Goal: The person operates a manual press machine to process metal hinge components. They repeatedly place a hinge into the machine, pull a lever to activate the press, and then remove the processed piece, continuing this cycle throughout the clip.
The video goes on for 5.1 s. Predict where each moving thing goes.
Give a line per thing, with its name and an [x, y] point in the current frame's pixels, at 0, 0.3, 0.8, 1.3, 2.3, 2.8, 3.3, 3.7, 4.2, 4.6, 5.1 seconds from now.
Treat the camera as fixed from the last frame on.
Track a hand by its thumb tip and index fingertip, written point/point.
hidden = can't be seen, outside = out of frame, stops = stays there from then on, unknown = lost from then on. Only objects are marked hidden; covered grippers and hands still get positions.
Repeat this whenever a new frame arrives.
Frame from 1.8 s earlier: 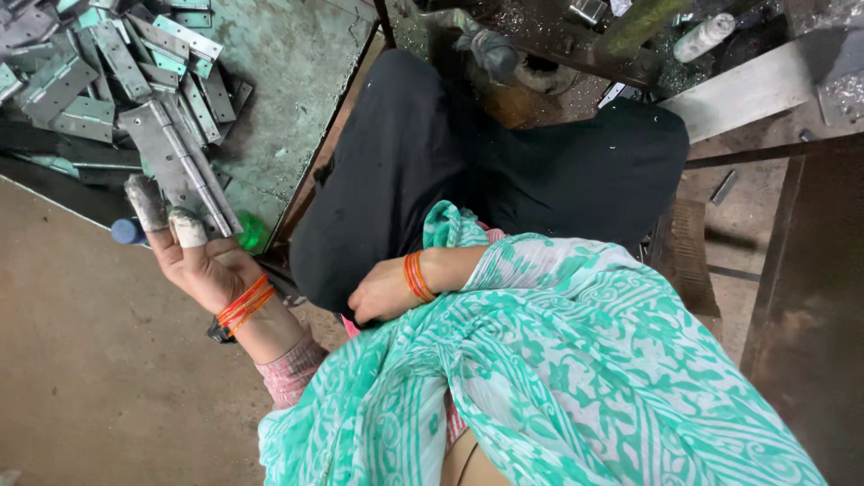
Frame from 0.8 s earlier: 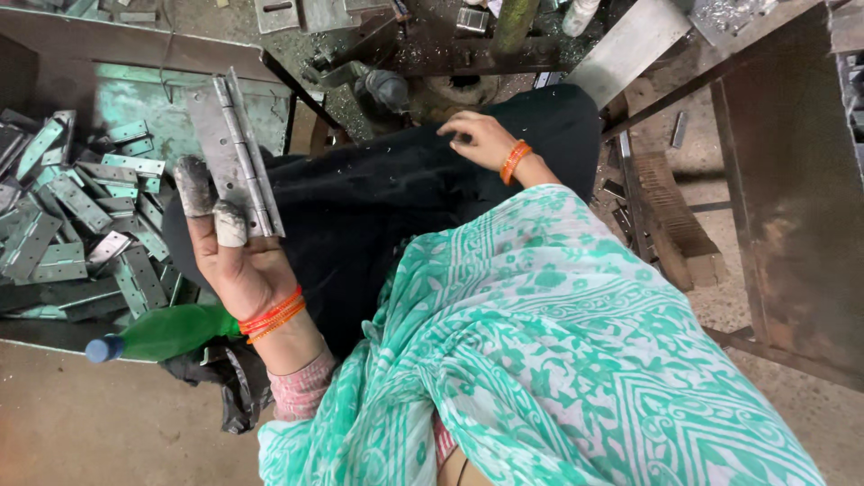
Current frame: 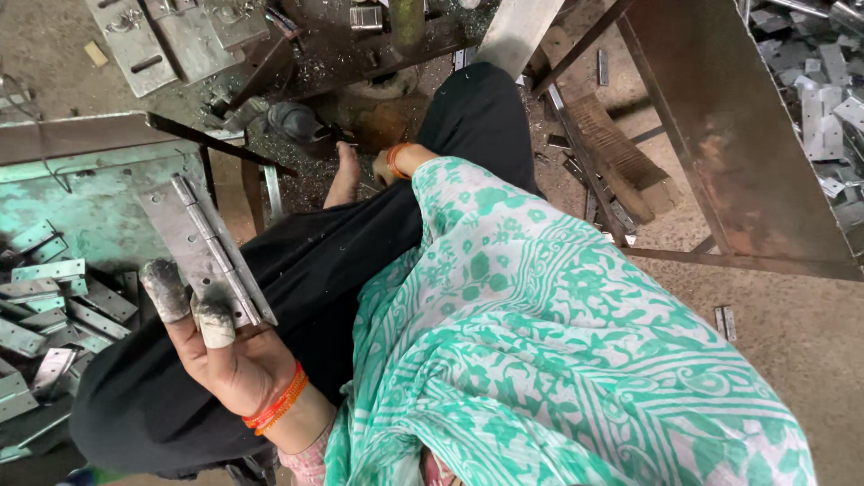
steel hinge: [205, 252] [209, 231] [181, 160] [221, 67] [185, 62] [185, 62] [185, 62] [185, 62] [220, 22] stops
black cloth: [311, 283] [316, 257] [332, 242] [319, 231] stops
press lever with dark wrapped handle: [292, 121] [292, 121] [292, 121] [292, 121] [292, 121] [292, 121] [292, 121] [292, 121] [292, 121] [290, 121] [342, 157]
left hand: [216, 306]/[157, 271] [218, 291]/[166, 263] [194, 213]/[137, 191] [220, 87]/[177, 76] unknown
right hand: [390, 190]/[371, 185] [351, 83]/[347, 73] [347, 143]/[345, 141] [352, 127]/[345, 121] [366, 117]/[359, 107] [381, 101]/[372, 93] [391, 90]/[382, 86] [389, 82]/[380, 75] [330, 98]/[313, 92] [323, 145]/[302, 115] [362, 178]/[339, 127]

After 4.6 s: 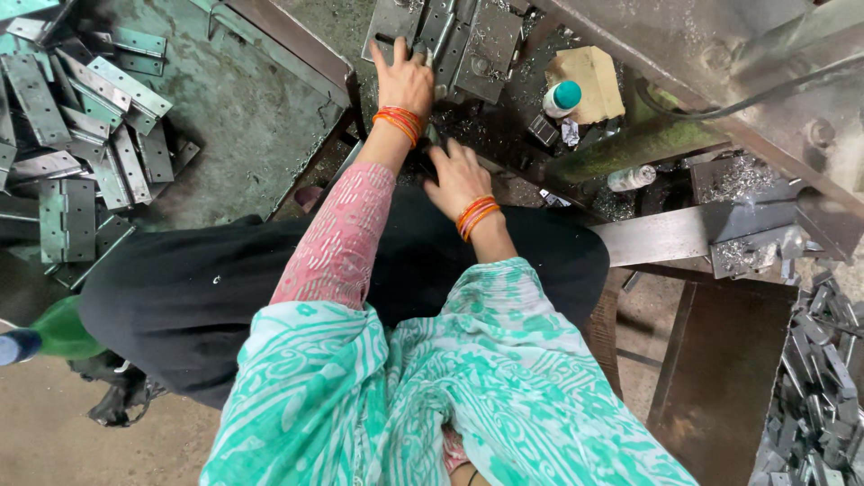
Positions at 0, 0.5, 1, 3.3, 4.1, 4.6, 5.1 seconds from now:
steel hinge: [444, 35] [446, 35] [454, 20] hidden [432, 53] [429, 65] [443, 62]
press lever with dark wrapped handle: [432, 157] [434, 204] [442, 177] [435, 206] [432, 167] [452, 197] [452, 197]
left hand: [424, 77]/[421, 72] [432, 77]/[431, 64] [439, 64]/[437, 51] unknown
right hand: [429, 183]/[434, 149] [426, 222]/[446, 173] [438, 194]/[454, 161] [426, 212]/[444, 169] [425, 188]/[443, 152] [445, 134]/[462, 107] [470, 92]/[476, 75]

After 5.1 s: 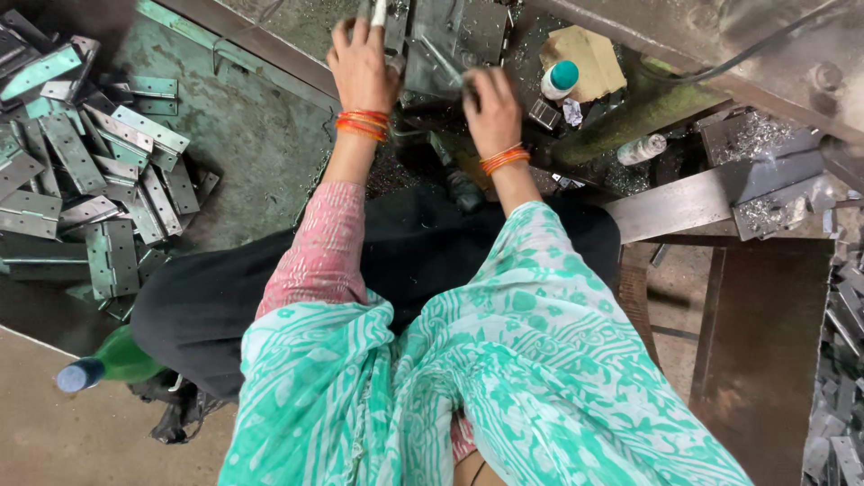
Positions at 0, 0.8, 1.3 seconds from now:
steel hinge: [436, 61] [436, 42] [441, 35]
press lever with dark wrapped handle: [463, 190] [442, 204] [444, 176]
left hand: [399, 67]/[384, 28] [424, 86]/[425, 62] [434, 58]/[431, 32]
right hand: [466, 87]/[470, 69] [436, 215]/[436, 187] [443, 195]/[447, 168]

